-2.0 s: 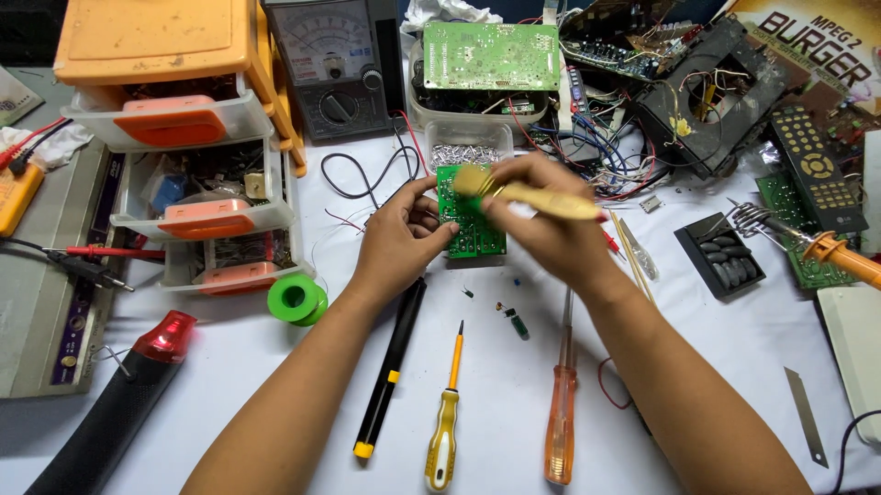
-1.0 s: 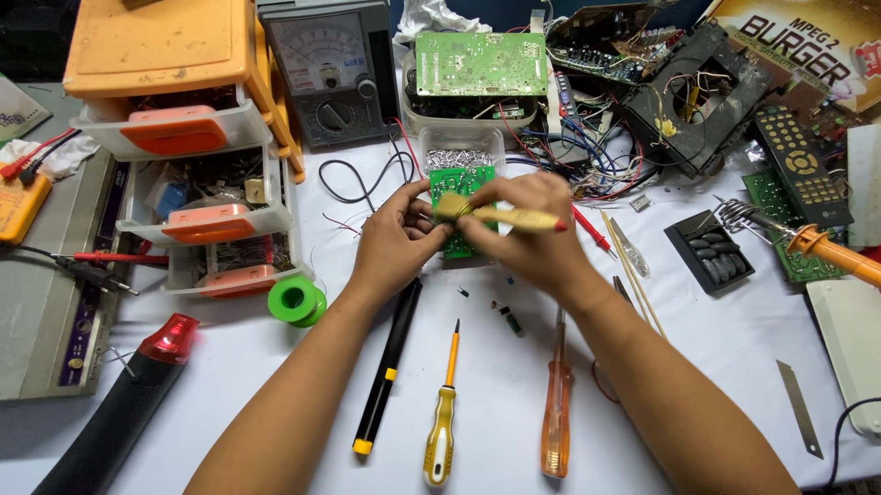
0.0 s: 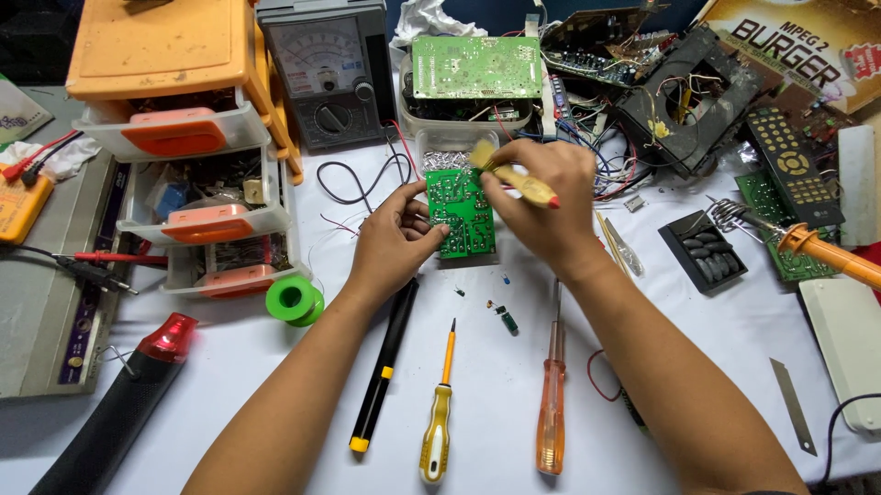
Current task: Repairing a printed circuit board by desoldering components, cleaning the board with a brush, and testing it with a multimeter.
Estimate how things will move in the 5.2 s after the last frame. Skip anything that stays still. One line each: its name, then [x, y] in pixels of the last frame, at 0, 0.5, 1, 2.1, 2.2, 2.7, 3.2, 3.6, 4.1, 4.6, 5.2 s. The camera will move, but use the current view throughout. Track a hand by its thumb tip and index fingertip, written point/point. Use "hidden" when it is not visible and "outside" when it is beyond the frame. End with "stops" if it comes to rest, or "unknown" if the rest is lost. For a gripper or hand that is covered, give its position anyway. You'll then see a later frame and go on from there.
wooden-handled brush: [513, 177] [527, 202] [522, 214] [483, 236] [480, 233] [490, 236] [499, 216] [505, 235] [496, 249] [516, 265] [548, 253]
left hand: [446, 232]/[426, 187] [445, 233]/[425, 188] [446, 232]/[426, 187] [453, 241]/[420, 176] [453, 246]/[421, 177] [457, 244]/[421, 179] [453, 249]/[432, 182] [458, 260]/[440, 188] stops
right hand: [489, 175]/[492, 165] [493, 197]/[494, 187] [491, 216]/[495, 205] [458, 238]/[458, 222] [462, 231]/[464, 220] [458, 235]/[460, 225] [482, 215]/[483, 202] [480, 230]/[483, 225] [476, 247]/[482, 239] [488, 259]/[489, 250] [521, 248]/[527, 238]

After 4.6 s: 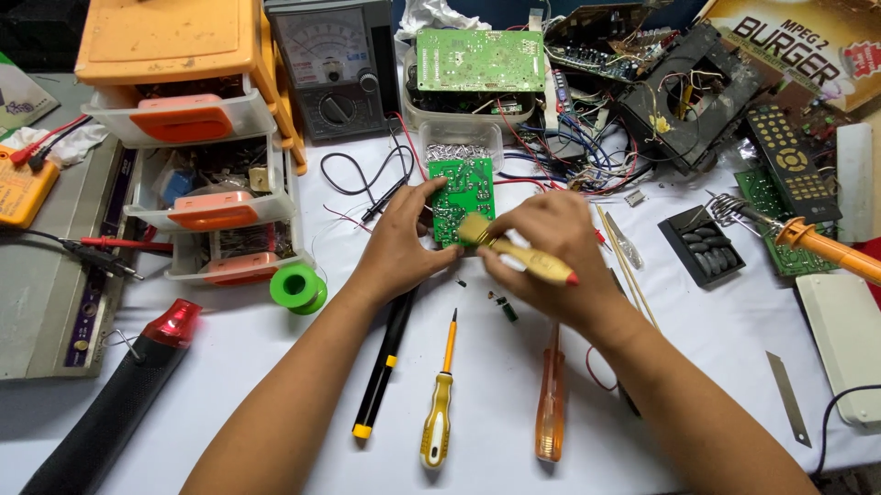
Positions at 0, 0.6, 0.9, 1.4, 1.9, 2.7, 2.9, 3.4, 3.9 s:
wooden-handled brush: [518, 254] [550, 244] [558, 232] [525, 248] [538, 213] [509, 217] [535, 185] [506, 191] [471, 223]
left hand: [457, 254]/[443, 180] [458, 251]/[439, 172] [457, 250]/[421, 160] [459, 251]/[426, 162] stops
right hand: [491, 248]/[492, 240] [523, 238]/[529, 229] [530, 227]/[536, 217] [496, 248]/[499, 238] [513, 207]/[518, 196] [478, 223]/[477, 211] [516, 180]/[519, 167] [489, 185]/[493, 173] [448, 215]/[451, 207]

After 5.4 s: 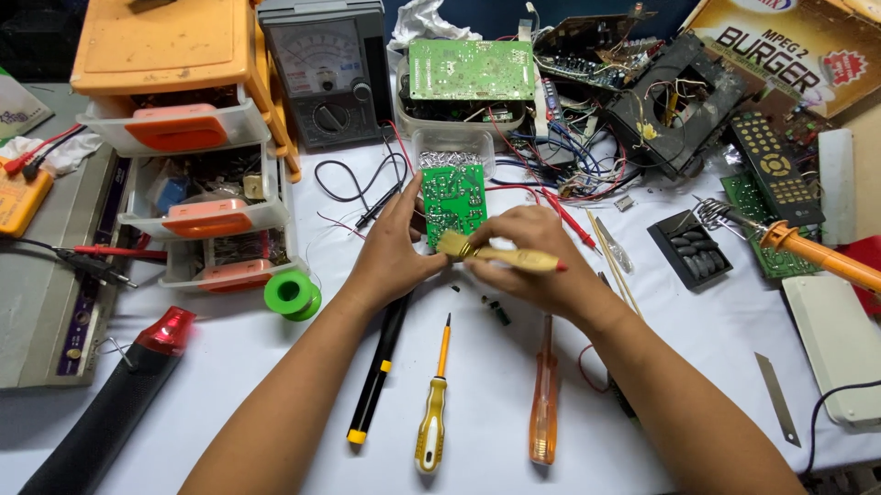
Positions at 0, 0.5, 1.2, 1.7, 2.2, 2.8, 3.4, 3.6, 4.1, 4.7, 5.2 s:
wooden-handled brush: [501, 256] [540, 244] [602, 366] [565, 380] stops
left hand: [448, 254]/[418, 173] [451, 255]/[419, 173] [452, 239]/[447, 229] [444, 229]/[442, 217] [415, 214]/[420, 199] [406, 204]/[395, 161] [400, 206]/[378, 161] [400, 207]/[384, 163] [374, 211]/[348, 155] [372, 206]/[364, 165] [366, 204]/[357, 165]
right hand: [472, 258]/[473, 249] [512, 241]/[513, 223] [568, 351]/[577, 334] [590, 397]/[575, 354] [684, 360]/[685, 331] [721, 373]/[735, 349] [811, 326]/[809, 329] [698, 328]/[694, 315] [620, 244]/[609, 205] [536, 183]/[530, 179] [580, 234]/[579, 207]

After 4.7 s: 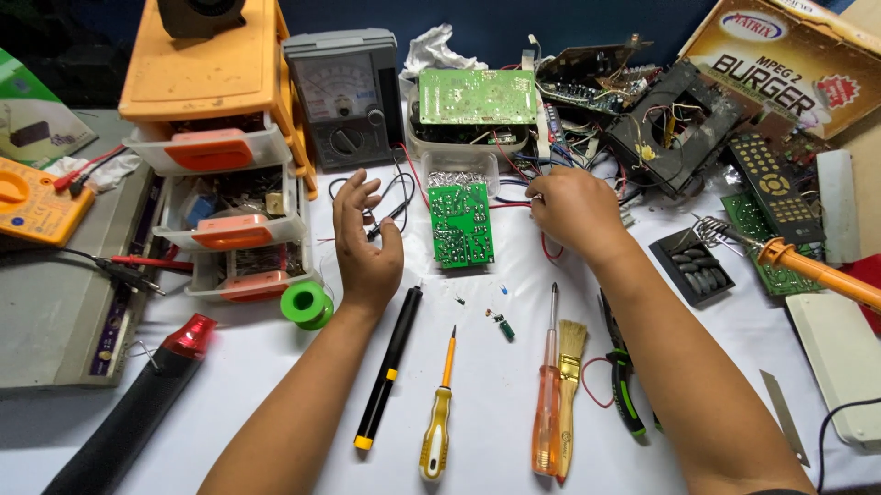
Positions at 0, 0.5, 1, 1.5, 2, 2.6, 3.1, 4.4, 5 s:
red multimeter probe: [570, 233] [566, 230] [622, 211] [620, 220] [605, 233] [599, 204] [592, 213] [579, 180] [548, 195]
black multimeter probe: [391, 217] [391, 217] [391, 217] [391, 217] [409, 210] hidden hidden [409, 188] [401, 191]
left hand: [384, 223]/[378, 184] [379, 220]/[371, 185] [375, 221]/[368, 187] [373, 206]/[383, 175] [397, 218]/[389, 216] [361, 185]/[364, 176] [376, 181]/[363, 174] [417, 193]/[415, 181] [408, 202]/[406, 200]
right hand: [539, 202]/[535, 198] [583, 251]/[582, 225] [608, 235]/[605, 230] [609, 213]/[601, 208] [598, 220]/[587, 214] [578, 203]/[572, 198] [584, 202]/[567, 191] [568, 178]/[562, 172] [535, 195]/[529, 188]

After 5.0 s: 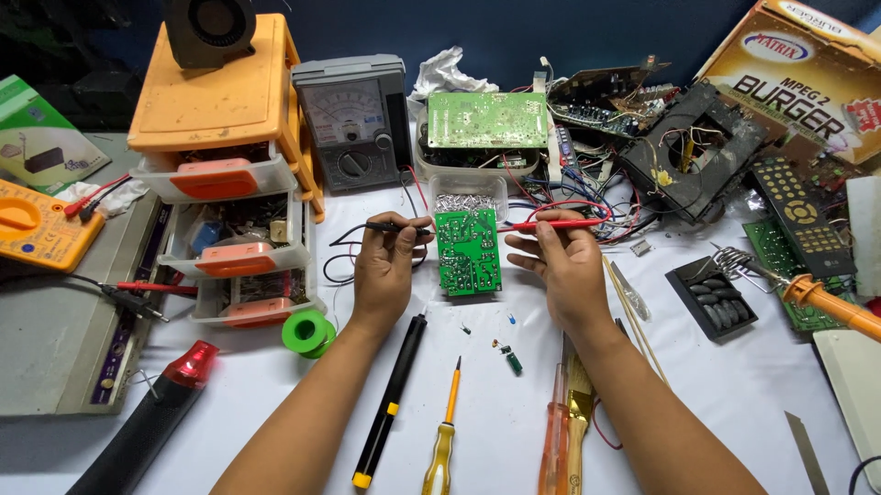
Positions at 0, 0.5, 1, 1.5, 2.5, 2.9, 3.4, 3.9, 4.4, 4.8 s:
red multimeter probe: [555, 226] [546, 230] [545, 231] [539, 234] stops
right hand: [541, 225]/[536, 217] [535, 230]/[529, 223] [533, 232]/[527, 223] [526, 238]/[521, 232] [523, 241]/[517, 235] [521, 241]/[515, 234] stops

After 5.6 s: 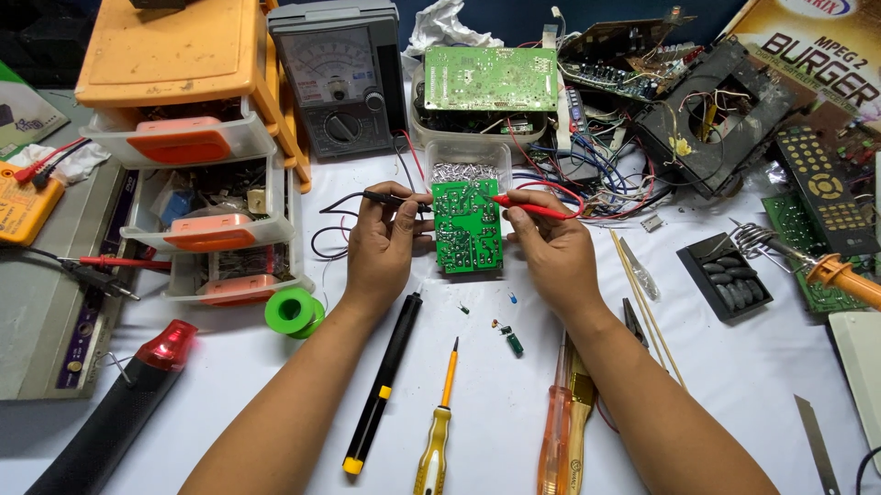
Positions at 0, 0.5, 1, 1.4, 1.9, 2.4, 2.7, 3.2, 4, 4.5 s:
red multimeter probe: [533, 209] [520, 208] [521, 216] [516, 221] [498, 229] [519, 217] [586, 189] [551, 220] stops
right hand: [512, 210]/[508, 194] [501, 209]/[496, 190] [505, 215]/[497, 202] [499, 218]/[488, 205] [476, 228]/[468, 209] [495, 217]/[487, 199] [557, 191]/[547, 182] [528, 225]/[519, 220] [526, 228]/[517, 225] [522, 232]/[513, 225]

